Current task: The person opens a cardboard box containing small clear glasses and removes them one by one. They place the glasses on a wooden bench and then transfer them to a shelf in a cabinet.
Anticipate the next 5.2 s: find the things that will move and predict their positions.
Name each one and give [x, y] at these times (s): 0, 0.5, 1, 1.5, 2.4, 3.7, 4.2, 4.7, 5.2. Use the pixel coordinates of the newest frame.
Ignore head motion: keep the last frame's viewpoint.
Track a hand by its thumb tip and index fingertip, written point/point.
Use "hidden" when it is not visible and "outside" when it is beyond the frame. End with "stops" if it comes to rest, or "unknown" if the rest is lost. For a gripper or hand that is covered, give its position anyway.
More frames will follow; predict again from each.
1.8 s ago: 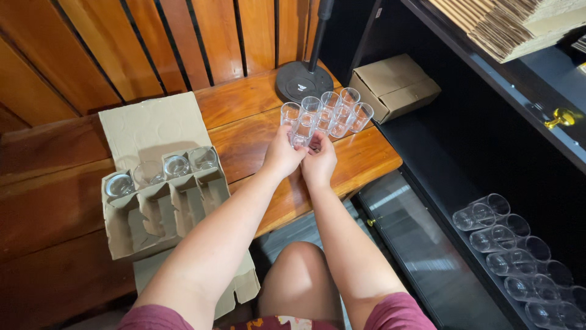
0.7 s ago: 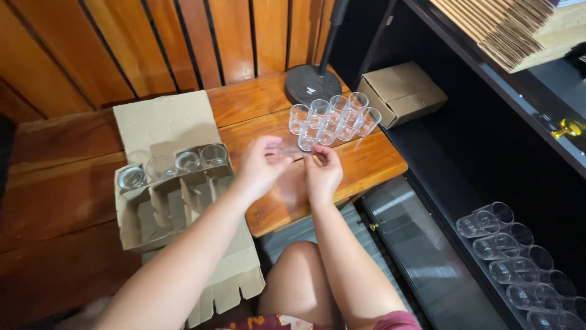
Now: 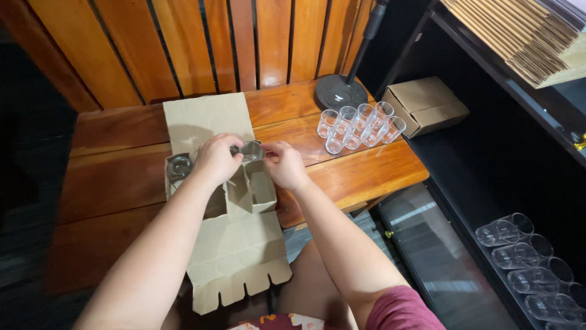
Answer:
small clear glass: [253, 151] [253, 150] [254, 149] [256, 151] [293, 139] [400, 153] [406, 145] stops
left hand: [240, 156]/[241, 146] [243, 157]/[243, 144] [245, 159]/[245, 146] [252, 159]/[248, 141] [295, 150]/[285, 124] [393, 167]/[387, 153] [394, 163]/[391, 148] [391, 170]/[384, 154] [301, 178]/[302, 168]
right hand: [264, 159]/[261, 146] [266, 154]/[258, 142] [264, 158]/[258, 142] [260, 162]/[263, 141] [292, 155]/[306, 125] [389, 160]/[409, 152] [391, 152]/[411, 146] [406, 162]/[424, 153] [367, 150]/[371, 147]

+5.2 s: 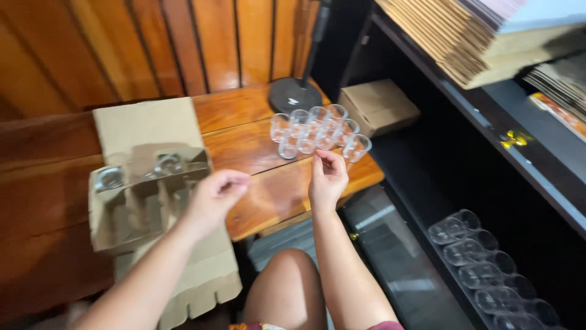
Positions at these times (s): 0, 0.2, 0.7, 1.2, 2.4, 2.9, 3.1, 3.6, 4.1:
small clear glass: [168, 165] [168, 165] [168, 165] [171, 165] [176, 164] [172, 161] [167, 152] [193, 148] [256, 150]
left hand: [246, 188]/[248, 177] [184, 179]/[186, 170] [160, 170]/[165, 152] [163, 175]/[168, 155] [177, 176]/[173, 155] [174, 174]/[171, 151] [162, 168]/[163, 140] [198, 167]/[184, 132] [258, 162]/[253, 153]
right hand: [316, 156]/[319, 152] [272, 155]/[272, 152] [188, 170]/[180, 157] [181, 173]/[180, 156] [173, 176]/[181, 155] [170, 174]/[177, 151] [165, 166]/[172, 140] [199, 154]/[212, 131] [260, 164]/[275, 146]

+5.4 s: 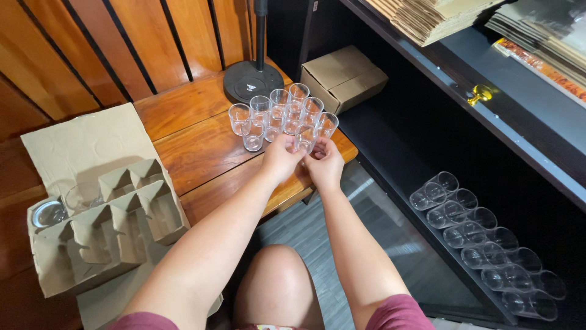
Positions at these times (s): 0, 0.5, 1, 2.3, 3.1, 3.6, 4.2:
small clear glass: [84, 198] [84, 198] [84, 198] [84, 198] [85, 191] [63, 168] [215, 160]
left hand: [306, 149]/[296, 140] [307, 145]/[296, 134] [300, 159]/[292, 149] [68, 210]/[60, 187] [78, 211]/[73, 186] [73, 188]/[47, 157] [217, 173]/[203, 150]
right hand: [299, 150]/[313, 139] [302, 146]/[315, 137] [310, 152]/[321, 143] [109, 195]/[93, 171] [101, 202]/[98, 177] [72, 191]/[71, 157] [203, 186]/[222, 145]

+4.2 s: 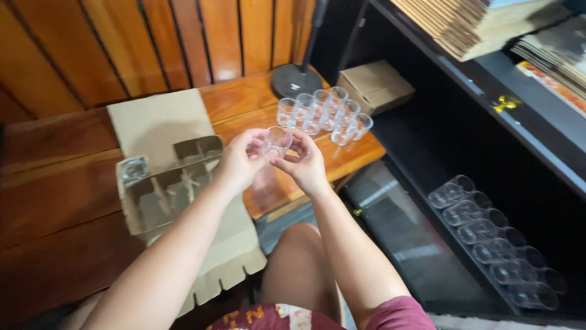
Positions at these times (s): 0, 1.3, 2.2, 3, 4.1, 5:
small clear glass: [277, 142] [328, 135] stops
small clear glass: [134, 170] [134, 170] [134, 170] [134, 170] [135, 170] [209, 139]
left hand: [275, 153]/[265, 133] [327, 151]/[318, 139] [302, 165]/[298, 155] [118, 180]/[116, 165] [132, 186]/[126, 167] [201, 146]/[209, 144]
right hand: [267, 161]/[284, 130] [320, 147]/[337, 138] [319, 154]/[323, 146] [155, 168]/[144, 159] [137, 184]/[140, 164] [216, 149]/[225, 118]

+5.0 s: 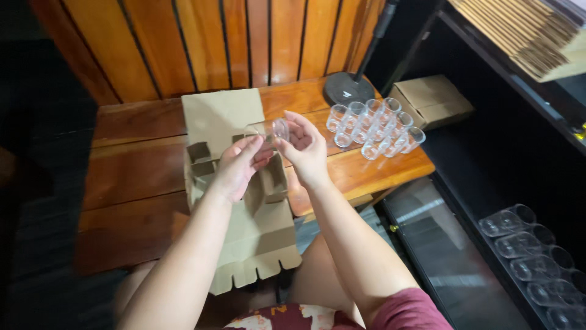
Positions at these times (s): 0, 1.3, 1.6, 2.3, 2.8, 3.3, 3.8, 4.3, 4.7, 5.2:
small clear glass: [268, 132] [357, 150] stops
left hand: [262, 137]/[267, 137] [361, 165]/[348, 143] [361, 164]/[348, 143] [355, 176]/[341, 154] [215, 253]/[208, 242] [222, 300]/[217, 267] [213, 269]/[203, 252] [206, 197]/[197, 187] [208, 193]/[197, 195] [210, 182]/[174, 166]
right hand: [275, 141]/[286, 114] [352, 158]/[365, 151] [351, 158]/[365, 151] [357, 158]/[367, 156] [306, 230]/[311, 229] [296, 272]/[294, 248] [297, 240]/[301, 228] [263, 198]/[268, 176] [265, 189]/[268, 177] [265, 180]/[278, 170]

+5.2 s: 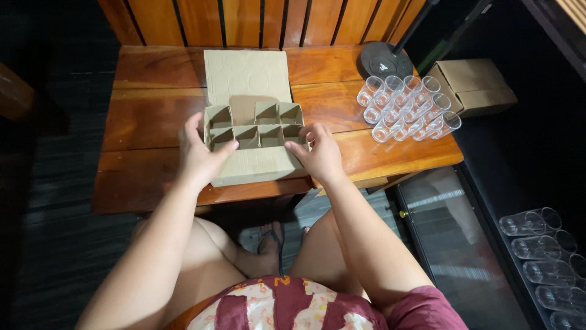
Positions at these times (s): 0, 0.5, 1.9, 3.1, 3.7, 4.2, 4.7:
cardboard box with dividers: [256, 140] [256, 142] [258, 150] [359, 173] [428, 154] [456, 121] [489, 81]
left hand: [233, 139]/[198, 117] [208, 86]/[207, 93] [214, 146]/[208, 131] [326, 206]/[304, 181] [420, 181]/[378, 158] [439, 139]/[410, 114] [460, 80]/[443, 60]
right hand: [287, 145]/[302, 136] [305, 107]/[301, 112] [267, 197]/[283, 188] [375, 262]/[395, 251] [444, 235]/[462, 227] [462, 200]/[484, 187] [471, 148]/[492, 138]

